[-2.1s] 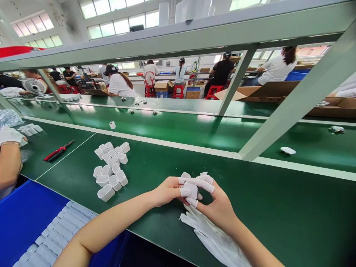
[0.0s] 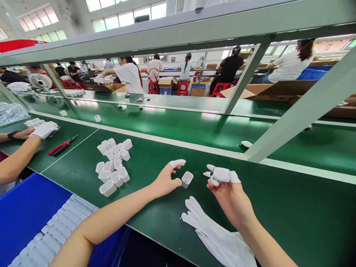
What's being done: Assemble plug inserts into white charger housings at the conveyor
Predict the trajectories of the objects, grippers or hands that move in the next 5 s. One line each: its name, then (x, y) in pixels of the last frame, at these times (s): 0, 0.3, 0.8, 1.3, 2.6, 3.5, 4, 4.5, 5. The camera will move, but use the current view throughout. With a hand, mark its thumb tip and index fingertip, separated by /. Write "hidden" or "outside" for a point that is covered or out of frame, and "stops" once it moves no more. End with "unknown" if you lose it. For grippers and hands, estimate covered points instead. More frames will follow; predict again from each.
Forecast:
white plug insert: (221, 175) (208, 182) (206, 183) (197, 180) (194, 184) stops
white charger housing: (187, 179) (188, 180) (190, 185) (189, 185) (188, 189) (188, 189) (187, 188) (187, 189) (188, 186)
left hand: (179, 182)/(184, 163) (187, 189)/(189, 171) (190, 194)/(193, 175) (191, 195)/(194, 178) (192, 198)/(195, 183) (189, 197)/(193, 185) (190, 198)/(195, 185) (189, 198)/(194, 184) (190, 195)/(197, 175)
right hand: (230, 168)/(212, 169) (212, 174)/(199, 175) (208, 174)/(198, 181) (196, 186)/(195, 176) (194, 189)/(194, 176) (193, 190)/(189, 178) (196, 189)/(194, 176) (193, 191)/(189, 180) (193, 185)/(189, 177)

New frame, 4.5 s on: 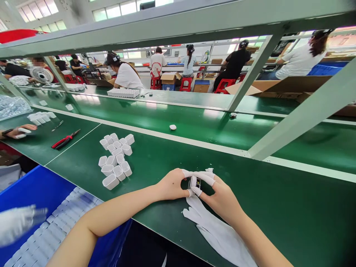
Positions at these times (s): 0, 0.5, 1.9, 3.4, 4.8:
white charger housing: (190, 184) (192, 180) (192, 180) (194, 182) (199, 185)
left hand: (191, 193)/(197, 180) (193, 190)/(200, 171) (191, 187)/(192, 169) (199, 188)/(195, 180) (198, 189)/(200, 180)

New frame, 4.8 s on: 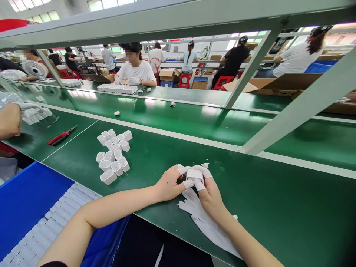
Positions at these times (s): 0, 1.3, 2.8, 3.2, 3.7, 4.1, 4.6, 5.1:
white plug insert: (194, 175) (204, 182) (201, 181) (202, 182) (203, 181) (201, 185) (175, 175) (155, 151)
white charger housing: (194, 179) (202, 185) (200, 184) (201, 184) (202, 183) (199, 185) (174, 175) (155, 153)
left hand: (192, 182)/(195, 174) (189, 182)/(186, 169) (193, 178)/(192, 170) (194, 181)/(192, 169) (195, 180)/(192, 169) (196, 180)/(196, 170) (193, 177)/(190, 172) (175, 154)/(179, 154)
right hand: (193, 177)/(190, 169) (196, 183)/(192, 174) (193, 180)/(188, 173) (193, 182)/(188, 173) (194, 181)/(189, 174) (192, 188)/(185, 172) (188, 182)/(184, 168) (178, 161)/(177, 147)

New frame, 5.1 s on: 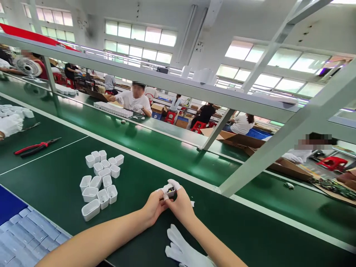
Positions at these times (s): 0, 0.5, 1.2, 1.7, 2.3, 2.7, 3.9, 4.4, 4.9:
white plug insert: (171, 191) (185, 159) (182, 162) stops
white charger housing: (170, 192) (185, 160) (181, 164) stops
left hand: (168, 189)/(171, 189) (167, 189)/(174, 189) (166, 188)/(172, 187) (176, 206)/(178, 209) (174, 193)/(177, 202) (180, 212)/(186, 194) (202, 195)/(232, 190) (189, 193)/(207, 185) (185, 191)/(201, 183)
right hand: (169, 196)/(168, 181) (185, 162)/(188, 159) (207, 190)/(207, 184) (214, 197)/(211, 193) (213, 196)/(210, 191) (198, 198)/(207, 180) (190, 190)/(186, 176) unknown

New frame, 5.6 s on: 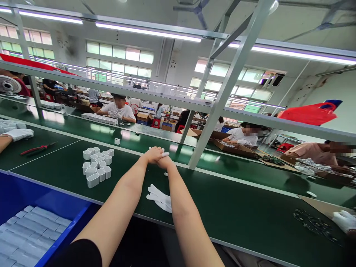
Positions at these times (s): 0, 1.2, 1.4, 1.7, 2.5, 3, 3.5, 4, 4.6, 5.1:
white charger housing: (110, 153) (110, 153) (110, 153) (110, 153) (110, 153) (110, 153) (112, 151) (136, 153) stops
small white fabric scrap: (166, 174) (166, 174) (166, 174) (166, 174) (166, 174) (166, 174) (171, 168) (176, 162) (173, 158) hidden
left hand: (159, 162)/(168, 155) (154, 159)/(155, 157) (155, 158)/(155, 156) (156, 158)/(154, 154) (155, 158)/(154, 155) (150, 154)/(148, 156) (124, 152)/(119, 151) (139, 155)/(137, 155) (113, 161)/(111, 154) (106, 175)/(113, 170)
right hand: (152, 162)/(150, 156) (175, 163)/(174, 162) (172, 163)/(171, 163) (172, 163)/(171, 162) (172, 163)/(171, 162) (170, 165)/(169, 165) (170, 168)/(170, 167) (174, 167)/(181, 166) unknown

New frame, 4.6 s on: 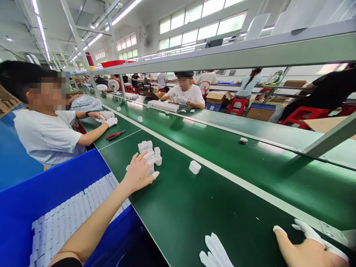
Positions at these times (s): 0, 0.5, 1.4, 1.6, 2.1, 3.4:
white charger housing: (153, 175) (154, 173) (159, 166) (159, 166) (161, 166) (162, 162)
left hand: (155, 174)/(156, 162) (147, 185)/(157, 181) (146, 171)/(149, 156) (146, 163)/(145, 148) (161, 161)/(159, 150) (201, 181)/(206, 175)

